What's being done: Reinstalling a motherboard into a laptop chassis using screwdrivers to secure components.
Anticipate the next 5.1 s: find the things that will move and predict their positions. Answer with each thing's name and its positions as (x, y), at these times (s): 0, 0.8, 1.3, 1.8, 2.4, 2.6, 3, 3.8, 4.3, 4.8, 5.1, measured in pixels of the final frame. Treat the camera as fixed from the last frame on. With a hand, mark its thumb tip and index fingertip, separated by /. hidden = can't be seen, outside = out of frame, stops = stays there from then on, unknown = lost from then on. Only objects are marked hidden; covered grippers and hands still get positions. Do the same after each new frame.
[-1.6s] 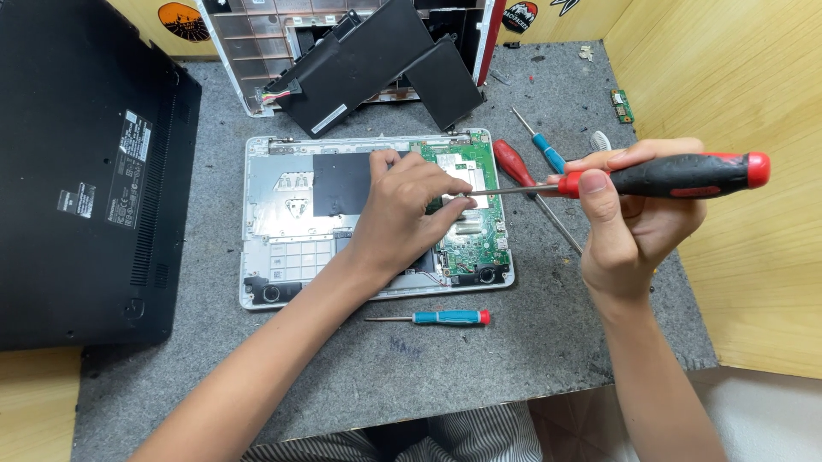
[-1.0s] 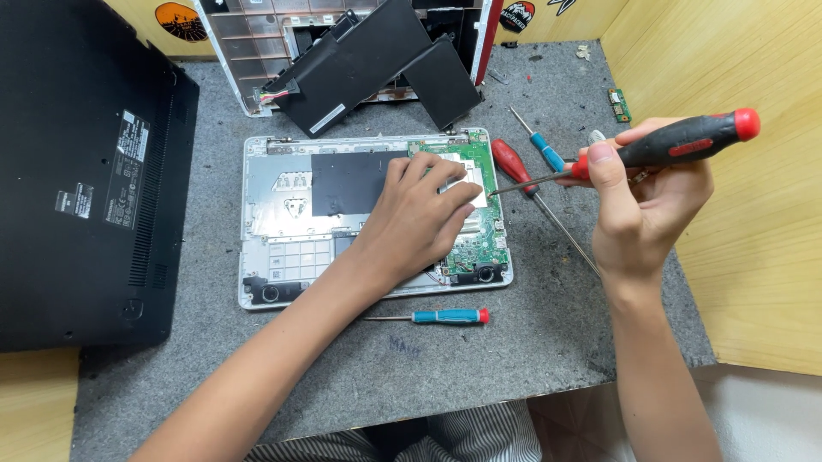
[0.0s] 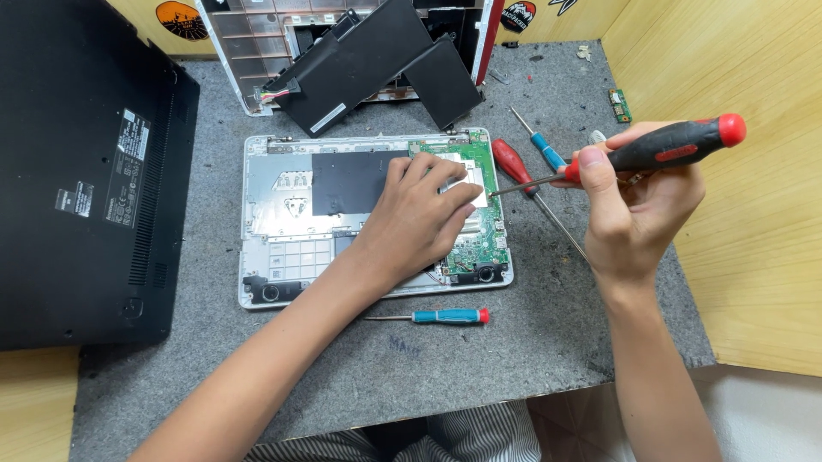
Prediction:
large black and red screwdriver: (623, 158) (623, 158) (623, 155) (560, 106) (553, 95) (558, 89) (625, 90) (569, 135) (577, 154) (560, 173) (559, 176)
left hand: (470, 207)/(473, 198) (465, 203)/(485, 193) (465, 205)/(484, 195) (465, 206)/(484, 195) (517, 181)/(505, 172) (511, 175)/(507, 177) (488, 159)/(510, 160) (479, 200)/(489, 200) (492, 200)/(493, 199) (498, 215)/(497, 206) (506, 202)/(498, 205)
right hand: (591, 146)/(605, 148) (589, 145)/(603, 149) (587, 145)/(601, 149) (528, 111)/(548, 112) (515, 104)/(550, 109) (508, 105)/(543, 117) (574, 79)/(591, 92) (549, 137)/(557, 137) (556, 160)/(571, 152) (541, 175)/(555, 154) (542, 184)/(553, 168)

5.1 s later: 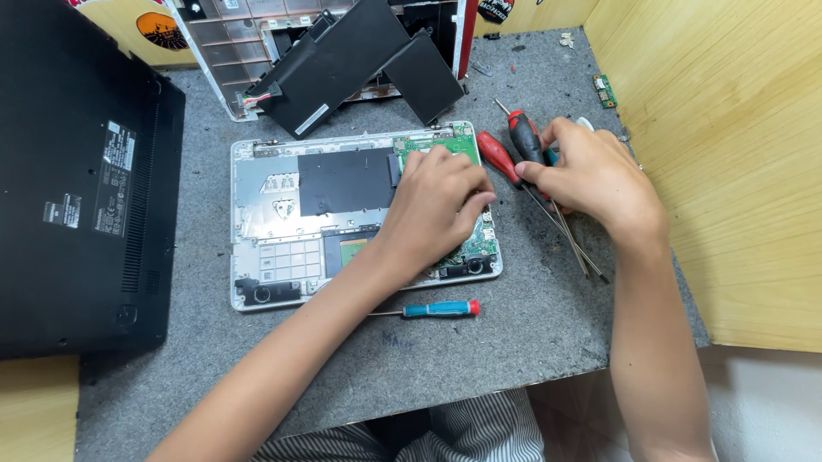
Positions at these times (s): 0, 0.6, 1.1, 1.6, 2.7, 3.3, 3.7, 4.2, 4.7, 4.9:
large black and red screwdriver: (539, 167) (512, 146) stops
small teal screwdriver with red cap: (425, 309) (425, 309) (425, 309) (425, 309) (426, 312) (437, 159) (449, 159) (442, 165) stops
long red-handled screwdriver: (519, 181) (509, 117) (515, 126) stops
left hand: (491, 195)/(483, 199) (383, 129)/(379, 158) (370, 141)/(363, 169) (372, 151)/(389, 173) (370, 142)/(383, 162) (353, 132)/(371, 162) (357, 134)/(373, 160) stops
right hand: (526, 176)/(537, 159) (475, 193)/(508, 170) (441, 260)/(457, 235) (494, 200)/(481, 167) (448, 333)/(443, 302) (464, 169)/(455, 160) (465, 166)/(462, 153) (463, 168)/(457, 156) stops

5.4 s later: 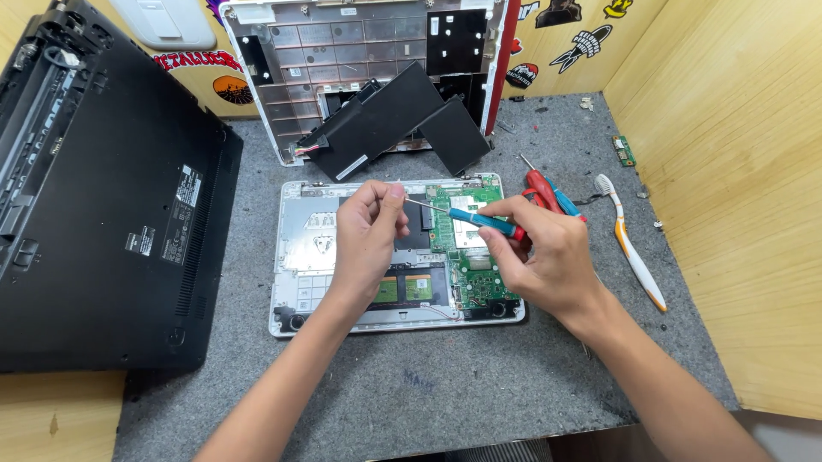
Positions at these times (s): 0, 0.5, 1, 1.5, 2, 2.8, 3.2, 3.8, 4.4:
small teal screwdriver with red cap: (470, 218) (459, 226) (460, 225) (509, 222) (493, 241) (482, 249) (504, 232) (548, 141) (468, 127)
left hand: (398, 187)/(410, 206) (396, 185)/(410, 197) (392, 182)/(405, 199) (411, 196)/(424, 207) (418, 199)/(430, 215) (418, 200)/(432, 215) (406, 197)/(431, 198) (475, 261)/(440, 191) (458, 270)/(426, 191)
right hand: (486, 227)/(482, 216) (474, 237)/(471, 228) (474, 241)/(469, 221) (491, 224)/(485, 213) (480, 237)/(476, 229) (466, 243)/(460, 240) (487, 230)/(482, 223) (539, 135)/(535, 142) (454, 125)/(458, 134)

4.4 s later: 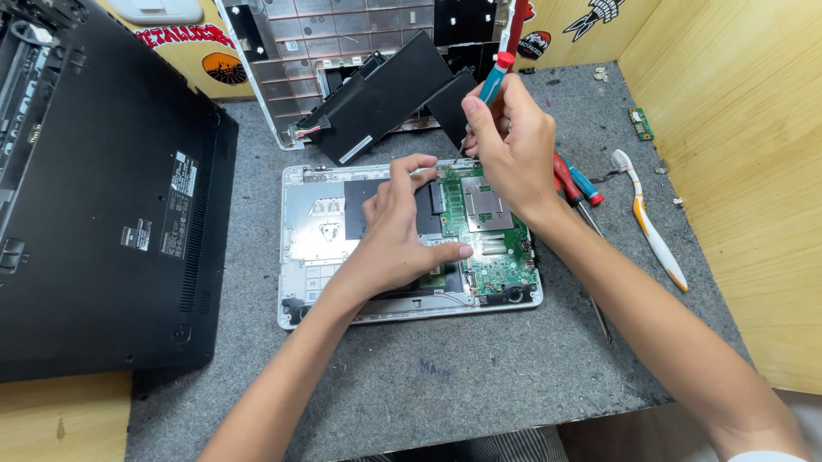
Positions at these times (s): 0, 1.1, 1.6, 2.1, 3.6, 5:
small teal screwdriver with red cap: (484, 100) (464, 117) (456, 121) (472, 123) (456, 119) (466, 124)
left hand: (476, 255)/(438, 172) (444, 173)/(443, 160) (459, 154)/(454, 157) (463, 152)/(461, 161) (458, 146)/(464, 156) (456, 140)/(477, 136)
right hand: (469, 98)/(472, 108) (441, 116)/(485, 136) (454, 121)/(454, 61) (429, 120)/(467, 125) (469, 126)/(447, 69) (493, 131)/(467, 68)

